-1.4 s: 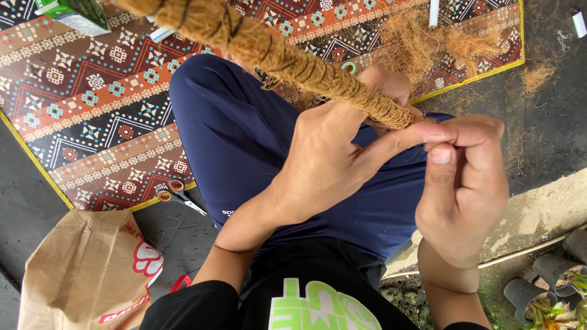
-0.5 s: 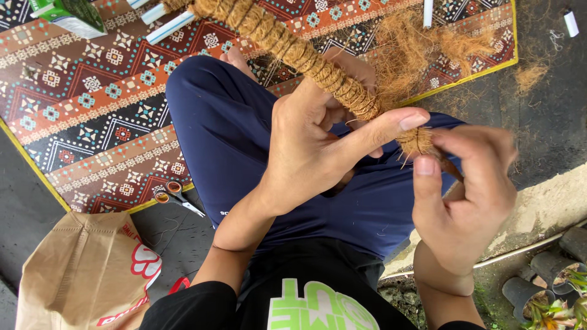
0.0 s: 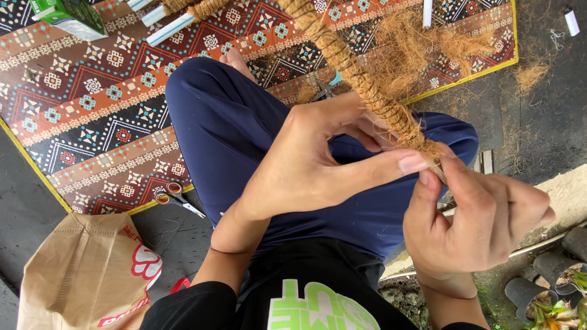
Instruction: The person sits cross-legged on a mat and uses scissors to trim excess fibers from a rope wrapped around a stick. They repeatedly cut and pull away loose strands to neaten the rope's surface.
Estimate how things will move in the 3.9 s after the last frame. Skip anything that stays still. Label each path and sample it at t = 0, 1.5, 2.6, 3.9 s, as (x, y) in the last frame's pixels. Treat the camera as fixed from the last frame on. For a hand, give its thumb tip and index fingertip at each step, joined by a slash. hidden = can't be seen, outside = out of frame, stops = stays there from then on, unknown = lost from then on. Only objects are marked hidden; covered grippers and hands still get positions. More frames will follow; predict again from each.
coir-wrapped pointed wooden stick: (341, 62) (438, 55) (444, 62) (422, 52)
left hand: (407, 166)/(398, 141) (437, 154)/(424, 123) (417, 154)/(392, 119) (399, 95)/(396, 81)
right hand: (429, 171)/(446, 163) (448, 165)/(468, 166) (441, 172)/(461, 173) (433, 141)/(432, 141)

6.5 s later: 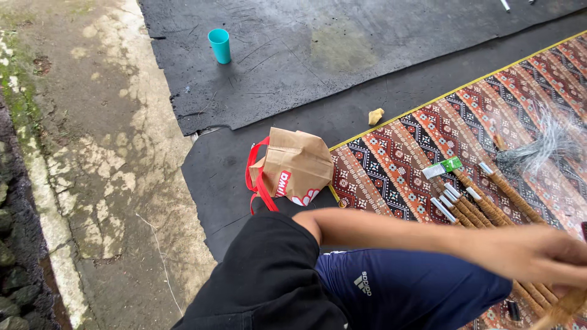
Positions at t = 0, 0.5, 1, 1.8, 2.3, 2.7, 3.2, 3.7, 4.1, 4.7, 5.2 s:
coir-wrapped pointed wooden stick: (564, 309) hidden hidden (549, 139) (548, 165) (545, 171) stops
turquoise-handled scissors: hidden hidden hidden (532, 303) (516, 327) (507, 328) (505, 321) (506, 316) (509, 314) stops
right hand: (479, 261)/(495, 261) (481, 253)/(493, 254) (530, 319)/(540, 321) (525, 329)/outside outside outside outside outside outside outside outside

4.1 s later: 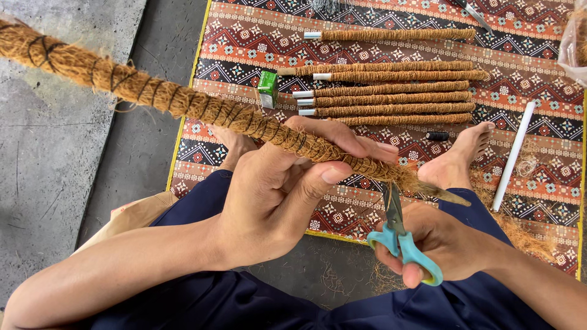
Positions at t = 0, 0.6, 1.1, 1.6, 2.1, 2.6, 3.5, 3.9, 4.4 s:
coir-wrapped pointed wooden stick: (234, 116) (239, 116) (240, 112) (245, 115) (247, 113) (243, 126) (244, 131) stops
turquoise-handled scissors: (398, 234) (399, 245) (400, 240) (406, 244) (410, 254) (405, 242) (395, 248) (397, 240) (397, 242)
left hand: (341, 169)/(350, 157) (339, 168)/(349, 155) (333, 164)/(344, 146) (344, 172)/(354, 162) (345, 177)/(356, 166) (347, 176)/(354, 164) (345, 178)/(353, 164) (349, 182)/(354, 167) (349, 182)/(356, 164)
right hand: (414, 287)/(408, 269) (419, 300)/(403, 278) (409, 292)/(403, 275) (415, 280)/(406, 273) (442, 310)/(371, 248) (424, 296)/(404, 270) (421, 303)/(396, 276) (401, 277)/(398, 271) (406, 287)/(398, 272)

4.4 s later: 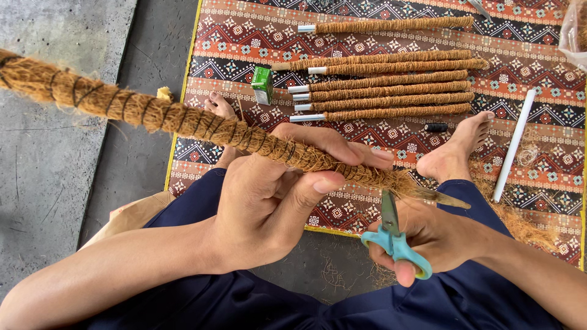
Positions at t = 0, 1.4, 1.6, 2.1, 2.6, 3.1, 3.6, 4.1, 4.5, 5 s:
coir-wrapped pointed wooden stick: (229, 132) (235, 133) (234, 136) (235, 136) (229, 103) (323, 89) (336, 98) (330, 96) (331, 96) (320, 94)
turquoise-handled scissors: (393, 236) (394, 240) (393, 240) (391, 241) (377, 264) (409, 165) (392, 180) (398, 172) (393, 175) (396, 170)
left hand: (337, 176)/(345, 158) (338, 174)/(345, 157) (339, 176)/(343, 158) (337, 177)/(342, 161) (309, 135)/(319, 122) (320, 116)/(335, 134) (338, 129)/(358, 129) (339, 125)/(352, 129) (340, 126)/(354, 125) (333, 116)/(338, 118)
right hand: (402, 281)/(396, 266) (412, 287)/(397, 272) (399, 287)/(398, 273) (405, 293)/(395, 272) (383, 316)/(374, 265) (405, 173)/(442, 162) (385, 186)/(423, 169) (393, 164)/(449, 170) (390, 174)/(447, 175) (393, 173)/(445, 166)

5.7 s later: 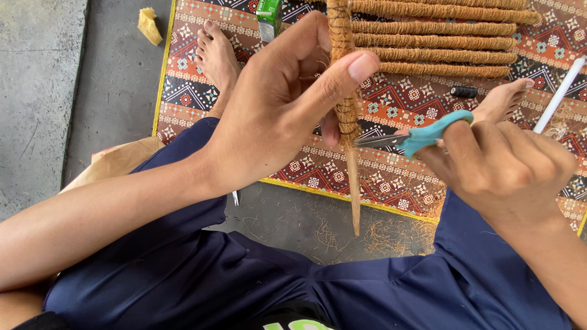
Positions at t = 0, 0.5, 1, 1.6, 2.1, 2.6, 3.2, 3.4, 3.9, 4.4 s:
coir-wrapped pointed wooden stick: (341, 37) (342, 38) (345, 43) (344, 44) (355, 47) (348, 57) (351, 61) (355, 62) (357, 65) (349, 64)
turquoise-handled scissors: (411, 139) (404, 142) (401, 143) (399, 143) (397, 143) (409, 141) (405, 146) (411, 149) (407, 151) (403, 153)
left hand: (377, 59)/(366, 63) (371, 70)/(348, 74) (377, 79)/(341, 82) (379, 81)/(343, 82) (383, 92)/(339, 94) (376, 82)/(354, 77) (384, 82)/(356, 81) (394, 87)/(359, 89) (386, 106)/(369, 85) (385, 95)/(381, 53)
right hand: (419, 138)/(476, 146) (413, 140)/(466, 150) (413, 141)/(462, 144) (411, 145)/(464, 142) (414, 139)/(466, 138) (414, 147)/(463, 128) (407, 144)/(467, 145) (410, 136)/(477, 135) (415, 136)/(475, 142) (405, 143)/(475, 138)

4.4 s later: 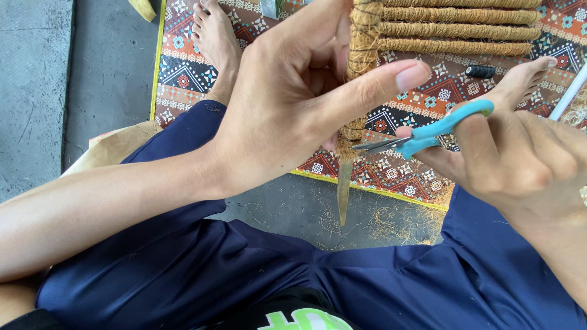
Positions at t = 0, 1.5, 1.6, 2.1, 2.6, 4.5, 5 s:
coir-wrapped pointed wooden stick: (363, 39) (304, 12) outside outside outside (447, 76) (446, 36)
turquoise-handled scissors: (415, 138) (443, 109) (456, 106) (450, 89) (457, 88) (469, 137) (450, 134)
left hand: (404, 74)/(399, 25) (331, 34)/(322, 23) (326, 47)/(313, 35) (323, 73)/(304, 59) (333, 79)/(295, 69) unknown
right hand: (417, 128)/(495, 123) (428, 112)/(457, 82) (435, 107)/(463, 87) (435, 89)/(479, 69) (440, 94)/(482, 73) (417, 137)/(441, 126) unknown

